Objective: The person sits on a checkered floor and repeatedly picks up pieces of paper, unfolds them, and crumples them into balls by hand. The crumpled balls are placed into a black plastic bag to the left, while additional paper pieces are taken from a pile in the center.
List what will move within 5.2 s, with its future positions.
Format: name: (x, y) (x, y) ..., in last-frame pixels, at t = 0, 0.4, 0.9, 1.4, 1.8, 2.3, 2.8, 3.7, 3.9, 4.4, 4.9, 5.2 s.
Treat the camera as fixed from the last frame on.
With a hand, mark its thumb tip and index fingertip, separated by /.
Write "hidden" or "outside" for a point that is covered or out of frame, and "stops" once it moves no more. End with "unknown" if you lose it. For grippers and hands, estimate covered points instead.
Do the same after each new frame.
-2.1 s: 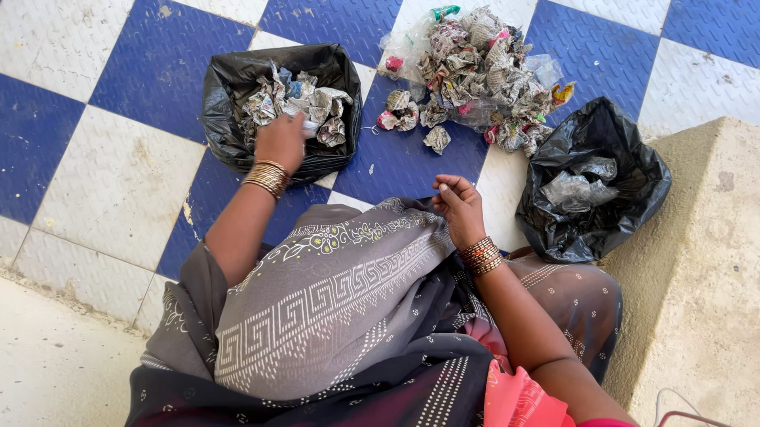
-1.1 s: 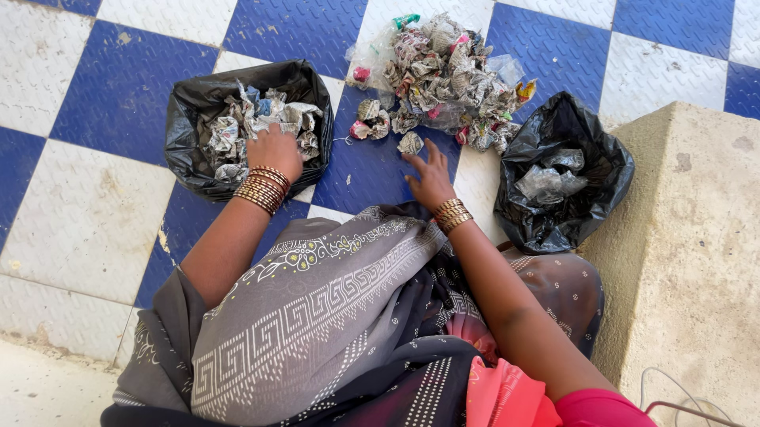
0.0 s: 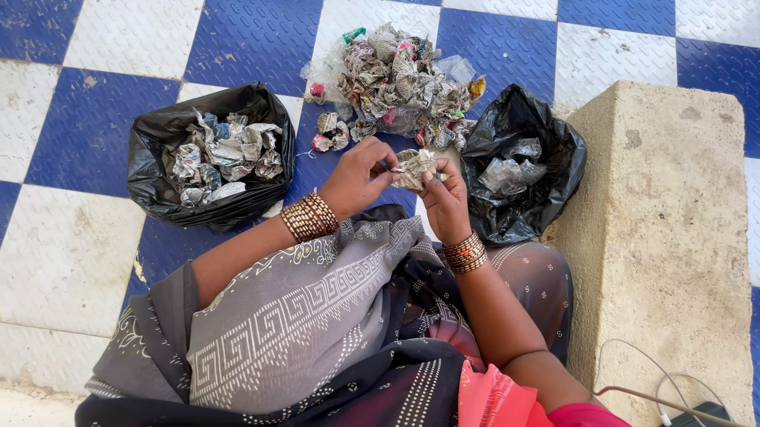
blue and grey printed newspaper piece: (413, 168) (405, 162) (397, 174) (386, 180) (398, 160) (387, 166) (402, 170) (395, 157) (378, 167) (409, 161) (399, 181) (399, 182)
left hand: (399, 177)/(392, 167) (369, 166)/(363, 162) (357, 161)/(350, 158) (353, 160)/(338, 154) (358, 160)/(341, 145) (384, 190)/(361, 161) (352, 169)/(347, 150) (340, 153)/(343, 146) (343, 155)/(349, 148) (361, 177)/(358, 171) (377, 188)/(368, 165) (362, 168)/(357, 181)
right hand: (431, 177)/(433, 168) (443, 164)/(441, 164) (439, 165)/(443, 162) (411, 177)/(410, 166) (425, 167)/(422, 166) (397, 190)/(390, 173) (454, 162)/(448, 152) (474, 162)/(445, 146) (425, 180)/(397, 164) (466, 155)/(451, 147) (433, 176)/(418, 169) (440, 162)/(429, 158)

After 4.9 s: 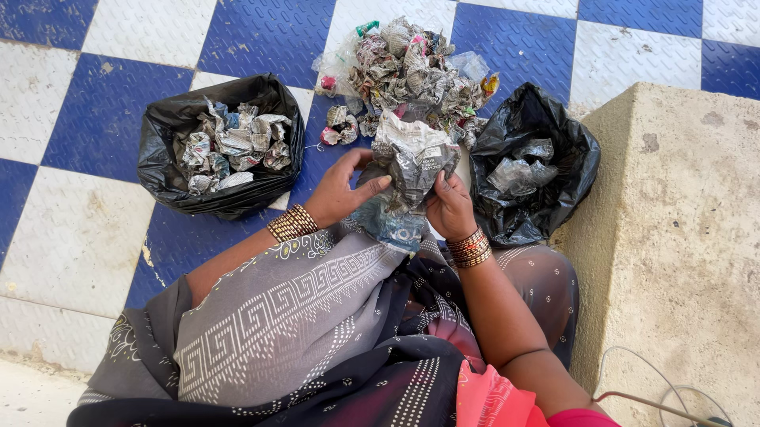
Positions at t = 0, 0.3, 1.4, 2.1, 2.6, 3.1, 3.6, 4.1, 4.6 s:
blue and grey printed newspaper piece: (406, 178) (406, 179) (392, 171) (395, 181) (390, 190) (406, 179) (389, 172) (397, 171) (381, 185)
left hand: (385, 184)/(377, 160) (370, 163)/(365, 175) (372, 168)/(369, 166) (393, 207)/(392, 150) (382, 187)/(373, 184) (390, 195)/(383, 172) (385, 188)/(369, 179) (385, 187)/(380, 161) (375, 181)/(378, 159)
right hand: (442, 174)/(428, 166) (450, 160)/(440, 155) (402, 187)/(412, 178) (414, 184)/(406, 172) (390, 202)/(412, 152) (427, 174)/(433, 169) (398, 190)/(403, 165) (403, 184)/(408, 159) (389, 195)/(388, 169)

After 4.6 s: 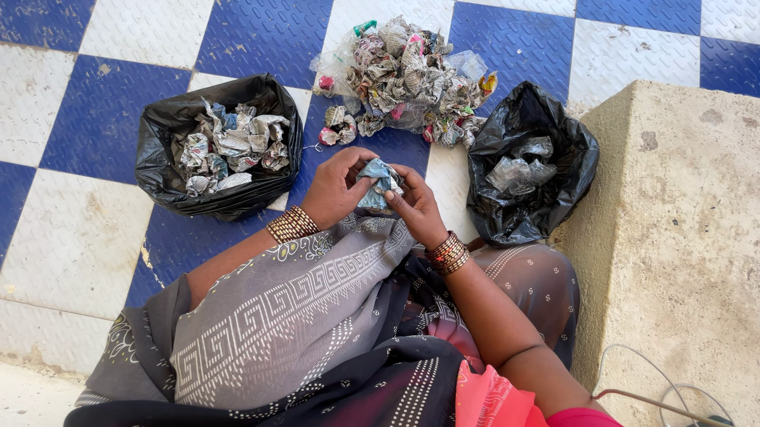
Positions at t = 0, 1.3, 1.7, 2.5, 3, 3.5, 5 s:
blue and grey printed newspaper piece: (379, 184) (386, 182) (403, 182) (386, 178) (391, 174) (391, 183) (396, 183)
left hand: (373, 180)/(375, 158) (377, 187)/(369, 175) (388, 204)/(392, 182) (386, 196)/(374, 172) (386, 196)/(391, 160) (386, 203)/(392, 169) (408, 197)/(413, 179)
right hand: (387, 194)/(386, 168) (391, 191)/(396, 175) (407, 182)/(413, 174) (389, 191)/(392, 169) (399, 187)/(401, 174) (399, 191)/(402, 178) (399, 195)/(396, 175)

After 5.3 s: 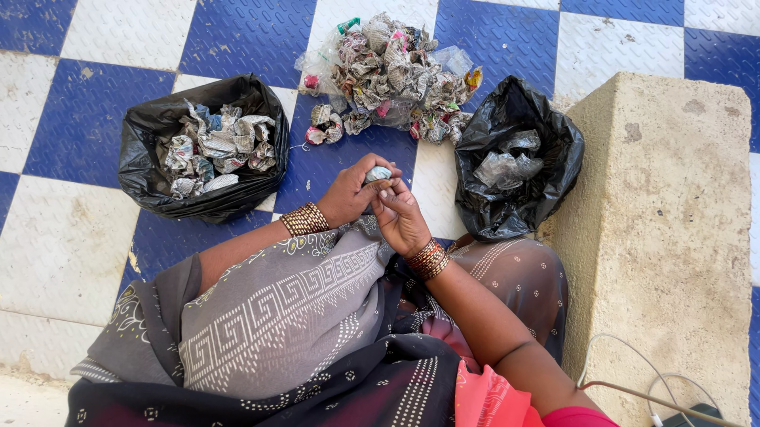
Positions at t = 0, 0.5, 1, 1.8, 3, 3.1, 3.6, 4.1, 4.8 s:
blue and grey printed newspaper piece: (379, 176) (345, 160) (328, 167) (326, 185) (145, 124) (157, 135) (160, 150) stops
off-white newspaper piece with red print: (400, 69) (400, 69) (400, 69) (400, 69) (400, 69) (400, 69) (400, 69) (396, 57) (384, 142)
left hand: (387, 183)/(390, 168) (358, 162)/(354, 159) (351, 159)/(342, 176) (348, 177)/(340, 187) (179, 146)/(158, 118) (191, 146)/(167, 120) (215, 144)/(198, 134) (266, 144)/(259, 134) (375, 141)/(370, 131)
right hand: (383, 195)/(386, 177) (415, 170)/(415, 166) (406, 174)/(406, 172) (399, 178)/(400, 176) (400, 179)/(401, 177) (402, 179)/(402, 176) (413, 144)/(414, 140) (397, 76)/(412, 62) (382, 178)/(379, 172)

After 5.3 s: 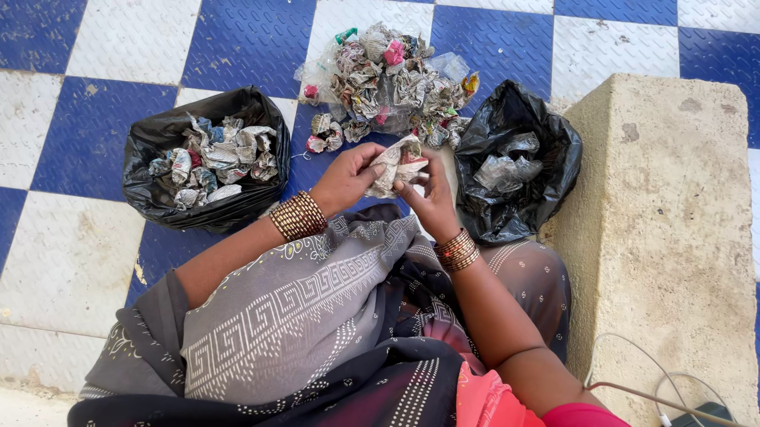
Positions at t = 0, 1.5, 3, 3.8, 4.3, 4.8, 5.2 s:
off-white newspaper piece with red print: (397, 166) (397, 169) (379, 188) (378, 155) (389, 171) (382, 170) (380, 170)
left hand: (384, 167)/(392, 160) (360, 177)/(356, 143) (363, 192)/(370, 168) (358, 190)/(359, 128) (368, 195)/(371, 138) (364, 193)/(366, 138) (362, 191)/(361, 138)
right hand: (396, 182)/(410, 155) (446, 156)/(442, 158) (409, 165)/(420, 144) (388, 197)/(385, 183) (323, 250)/(338, 253) (312, 262)/(306, 262) (372, 200)/(370, 196)

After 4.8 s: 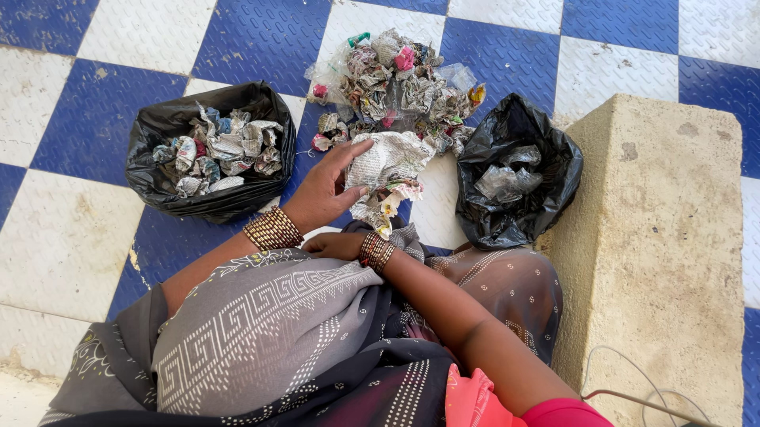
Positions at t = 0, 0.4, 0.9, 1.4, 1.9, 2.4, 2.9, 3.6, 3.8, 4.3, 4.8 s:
off-white newspaper piece with red print: (388, 172) (386, 172) (406, 188) (425, 205) (424, 180) (439, 159) (435, 170) (432, 171) (426, 163) (410, 177) (388, 202)
left hand: (368, 194)/(373, 139) (365, 192)/(369, 139) (371, 220)/(379, 156) (381, 202)/(390, 178) (362, 182)/(375, 151) (330, 239)/(313, 233) (336, 252)/(342, 260) (275, 180)/(256, 178) (327, 172)/(319, 153) (389, 172)/(395, 155) (371, 170)/(369, 152)
right hand: (308, 260)/(301, 260) (372, 202)/(370, 198) (428, 162)/(431, 149) (434, 184)/(430, 170) (445, 183)/(444, 172) (481, 158)/(481, 144) (473, 159)/(476, 145) (466, 161)/(471, 143) (457, 160)/(465, 134) (457, 168)/(449, 141) (404, 195)/(399, 168)

